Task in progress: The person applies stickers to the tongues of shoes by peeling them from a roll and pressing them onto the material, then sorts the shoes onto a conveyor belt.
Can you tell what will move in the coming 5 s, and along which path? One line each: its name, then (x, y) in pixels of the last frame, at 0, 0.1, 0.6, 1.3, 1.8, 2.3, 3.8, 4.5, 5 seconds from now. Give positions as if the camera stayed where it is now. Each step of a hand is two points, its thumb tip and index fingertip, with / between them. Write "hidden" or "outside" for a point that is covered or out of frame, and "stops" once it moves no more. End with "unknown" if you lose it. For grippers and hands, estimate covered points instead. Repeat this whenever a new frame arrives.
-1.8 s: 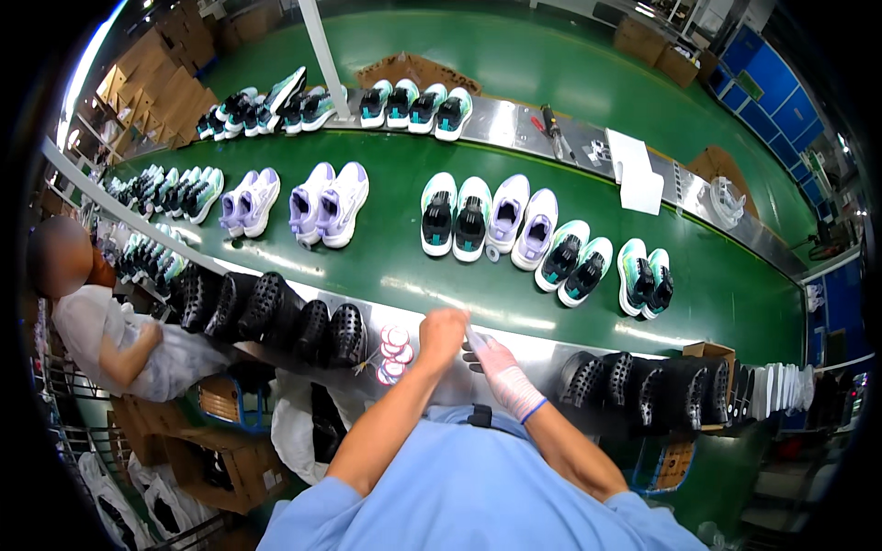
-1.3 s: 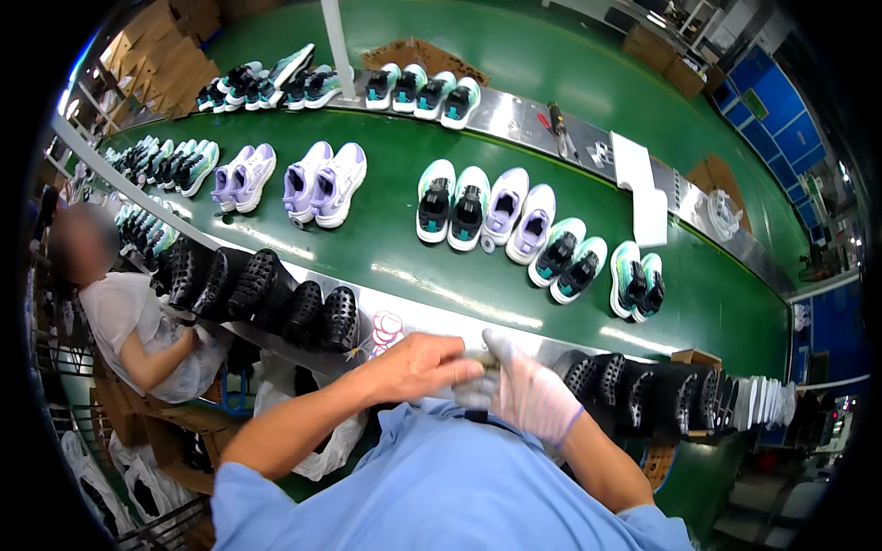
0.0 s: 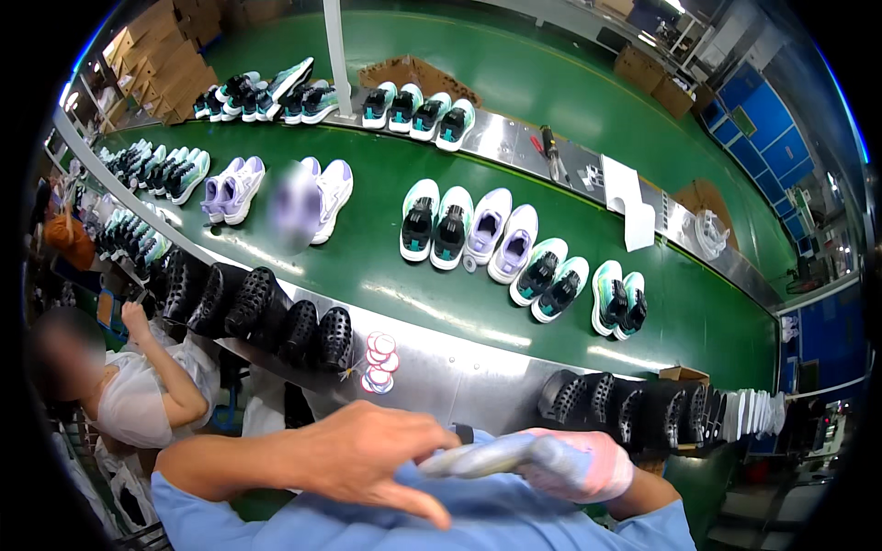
mint and black sneaker: (419, 220) (419, 220) (419, 220) (419, 220) (419, 220) (419, 220) (396, 201) (387, 212) (387, 212)
mint and black sneaker: (452, 227) (452, 227) (452, 227) (452, 227) (452, 227) (452, 227) (428, 216) (418, 218) (418, 218)
white and lavender sneaker: (487, 226) (487, 226) (487, 226) (487, 226) (487, 226) (487, 226) (510, 233) (539, 233) (539, 233)
white and lavender sneaker: (514, 244) (514, 244) (514, 244) (514, 244) (514, 244) (514, 244) (541, 230) (561, 253) (561, 253)
mint and black sneaker: (539, 271) (539, 271) (539, 271) (539, 271) (539, 271) (556, 258) (602, 260) stops
mint and black sneaker: (561, 289) (561, 289) (561, 289) (561, 289) (561, 289) (580, 275) (621, 276) stops
mint and black sneaker: (608, 296) (608, 296) (608, 296) (608, 296) (608, 296) (607, 298) (645, 290) stops
mint and black sneaker: (630, 306) (630, 306) (630, 306) (630, 306) (630, 306) (634, 297) (663, 298) stops
pink striped work glove: (551, 463) (544, 476) (563, 439) (521, 422) (441, 406) (463, 385) stops
left hand: (447, 491)/(435, 467) (450, 493)/(443, 481) (451, 481)/(444, 444) (502, 351)/(482, 357) (463, 373)/(451, 367) (539, 312)/(549, 304) (409, 256)/(406, 239) (393, 409)/(379, 406) (394, 389)/(396, 390)
right hand: (537, 448)/(453, 482) (508, 476)/(440, 497) (563, 390)/(479, 417) (484, 388)/(470, 379) (606, 311)/(607, 314) (608, 320)/(622, 325) (518, 276)/(526, 261) (403, 369)/(396, 361) (399, 392)/(395, 385)

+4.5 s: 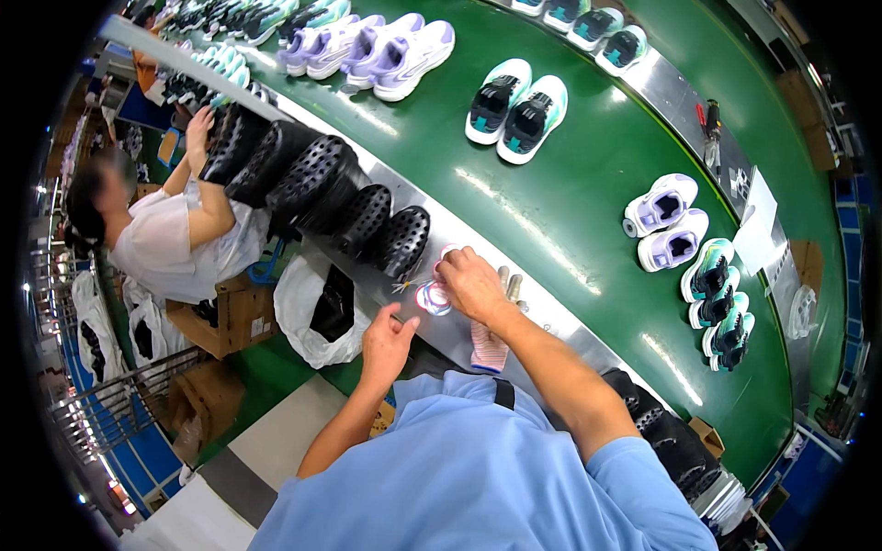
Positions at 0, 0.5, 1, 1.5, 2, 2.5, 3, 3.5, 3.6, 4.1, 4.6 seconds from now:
mint and black sneaker: (496, 101) (496, 101) (496, 101) (496, 101) (521, 116) (560, 199) (548, 201) (541, 198) (538, 198) (536, 198) (546, 192)
mint and black sneaker: (532, 120) (532, 120) (532, 120) (532, 120) (561, 147) (594, 247) (582, 239) stops
round red and white tag: hidden (440, 300) (460, 320) (571, 341) (590, 334) hidden hidden hidden hidden hidden hidden
left hand: (417, 323)/(404, 313) (428, 300)/(430, 301) (434, 288)/(435, 298) (493, 153)/(480, 141) (516, 182)/(516, 171) (532, 239)/(531, 230) (512, 224)/(508, 216) (515, 211)/(503, 214) (513, 211)/(500, 216) (511, 210)/(499, 217) (510, 210)/(510, 191)
right hand: (447, 282)/(441, 271) (432, 305)/(431, 295) (450, 321)/(458, 320) (575, 313)/(567, 319) (596, 316)/(587, 319) (619, 258)/(617, 259) (575, 224)/(572, 224) (565, 220)/(563, 221) (564, 219)/(562, 220) (562, 213)/(560, 217) (543, 215)/(543, 216)

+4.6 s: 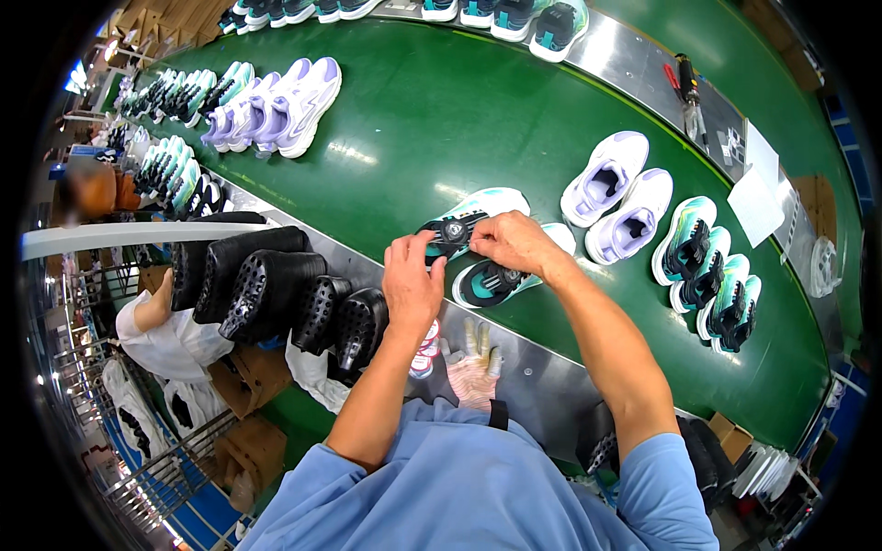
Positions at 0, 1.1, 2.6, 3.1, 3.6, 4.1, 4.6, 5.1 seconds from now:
mint and black sneaker: (466, 226) (459, 220) (465, 194) (546, 379) (561, 393) stops
round red and white tag: hidden (504, 261) hidden hidden (523, 444) (533, 437) (537, 432) (542, 428)
left hand: (435, 254)/(427, 235) (421, 242)/(418, 234) (427, 242)/(424, 238) (499, 413)/(497, 407) (505, 421)/(504, 418) (526, 422)/(523, 419) (544, 431)/(544, 423) (546, 423)/(544, 422)
right hand: (474, 246)/(479, 245) (472, 227)/(463, 236) (446, 241)/(454, 213) (513, 421)/(543, 378) (527, 443)/(526, 429) (535, 437)/(542, 432) (549, 427)/(548, 422) (557, 419)/(552, 407)

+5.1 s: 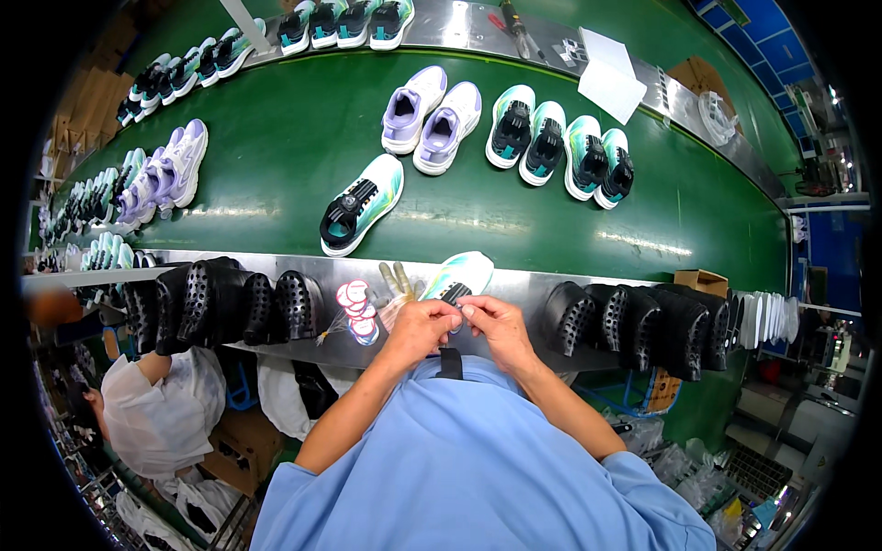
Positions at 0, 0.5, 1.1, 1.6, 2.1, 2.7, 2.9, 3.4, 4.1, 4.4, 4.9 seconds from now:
mint and black sneaker: (459, 284) (459, 284) (459, 284) (459, 284) (459, 284) (468, 299) (477, 299) (477, 290) (305, 161) (309, 179) (299, 177)
mint and black sneaker: (361, 204) (361, 204) (361, 204) (361, 204) (361, 204) (361, 204) (361, 204) (359, 200) (347, 172) (347, 172) (347, 182)
left hand: (459, 318)/(459, 320) (449, 319)/(450, 299) (457, 322)/(457, 307) (464, 319)/(459, 308) (467, 316)/(463, 309) (435, 359)/(447, 340) (438, 335)/(441, 320) (346, 262)/(350, 257) (290, 194)/(272, 182) (290, 217)/(283, 206) (319, 256)/(315, 232)
right hand: (465, 309)/(459, 302) (471, 308)/(468, 307) (470, 317)/(465, 315) (474, 320)/(470, 318) (475, 321)/(468, 318) (485, 326)/(495, 302) (472, 338)/(506, 298) (480, 325)/(490, 280) (300, 179)/(307, 159) (353, 157)/(366, 115) (384, 151)/(400, 141)

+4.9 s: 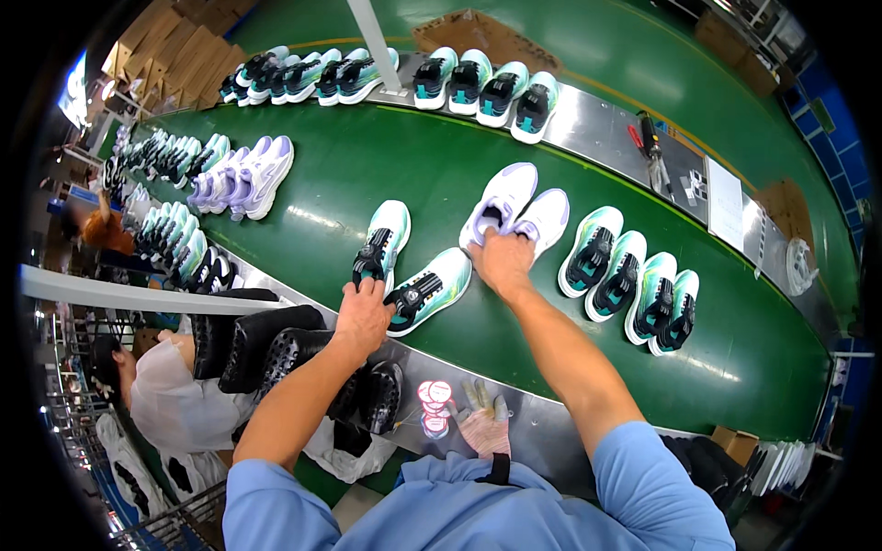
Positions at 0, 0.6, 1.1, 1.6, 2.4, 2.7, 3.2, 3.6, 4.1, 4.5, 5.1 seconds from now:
mint and black sneaker: (380, 248) (309, 190) (321, 175) (281, 201) stops
mint and black sneaker: (426, 292) (351, 192) (356, 192) (314, 201) stops
white and lavender sneaker: (499, 204) (459, 183) (377, 205) stops
white and lavender sneaker: (537, 227) (503, 190) (387, 188) stops
mint and black sneaker: (590, 251) (590, 251) (590, 251) (578, 233) (572, 280) (572, 280) (572, 280) (572, 280) (572, 261) (525, 351) (504, 346)
mint and black sneaker: (616, 275) (616, 275) (616, 275) (608, 262) (593, 308) stops
mint and black sneaker: (677, 313) (677, 313) (677, 313) (671, 297) (663, 330) stops
round red and white tag: hidden hidden hidden hidden hidden (426, 407) (441, 421) (531, 433) (600, 440) (581, 433) (525, 396)
left hand: (382, 334)/(383, 310) (343, 245)/(330, 232) (333, 214)/(330, 206) (586, 309)/(594, 286) (412, 424)/(407, 415) (405, 412)/(410, 410) (414, 413)/(420, 411) (427, 432)/(428, 429) (575, 327)/(574, 303) (481, 363)/(484, 356) (471, 358)/(468, 348)
right hand: (471, 250)/(489, 240) (449, 230)/(463, 220) (459, 273)/(472, 248) (630, 326)/(648, 314) (431, 402)/(425, 395) (436, 416)/(433, 410) (448, 424)/(451, 421) (516, 417)/(516, 419) (613, 409)/(607, 411) (573, 411)/(569, 410) (521, 382)/(519, 382)

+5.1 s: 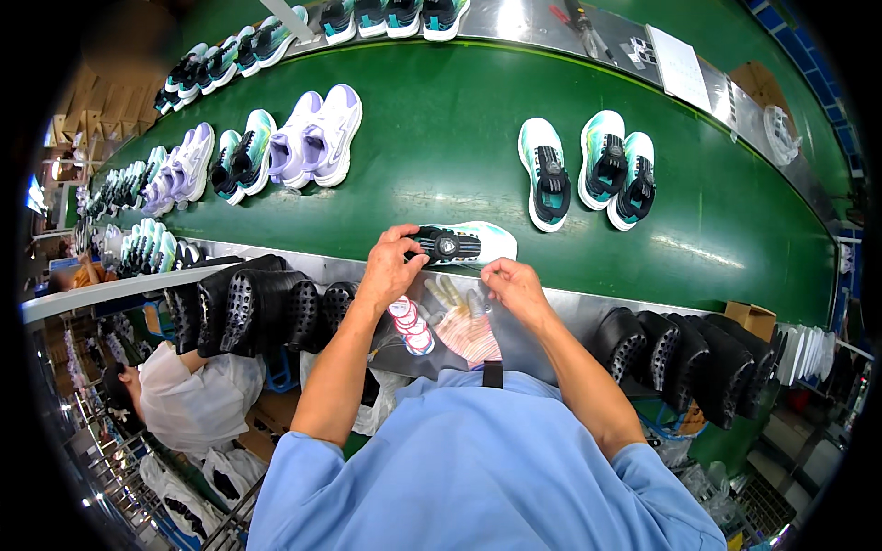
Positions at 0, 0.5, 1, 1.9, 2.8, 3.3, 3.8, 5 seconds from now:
mint and black sneaker: (459, 244) (455, 245) (450, 245) (430, 240) stops
round red and white tag: (493, 293) (480, 299) (469, 298) (459, 280) (450, 276) (437, 267) (429, 265) (414, 259)
left hand: (423, 260)/(418, 251) (420, 258)/(416, 243) (419, 254)/(418, 248) (382, 242)/(380, 239) (403, 246)/(404, 252) (397, 245)/(398, 250) (396, 241)/(397, 244) (403, 251)/(404, 251)
right hand: (485, 278)/(483, 279) (468, 271)/(466, 273) (457, 269)/(452, 270) (461, 277)/(458, 264) (449, 275)/(453, 265) (439, 268)/(441, 260) (436, 267)/(438, 260) (423, 268)/(421, 257)

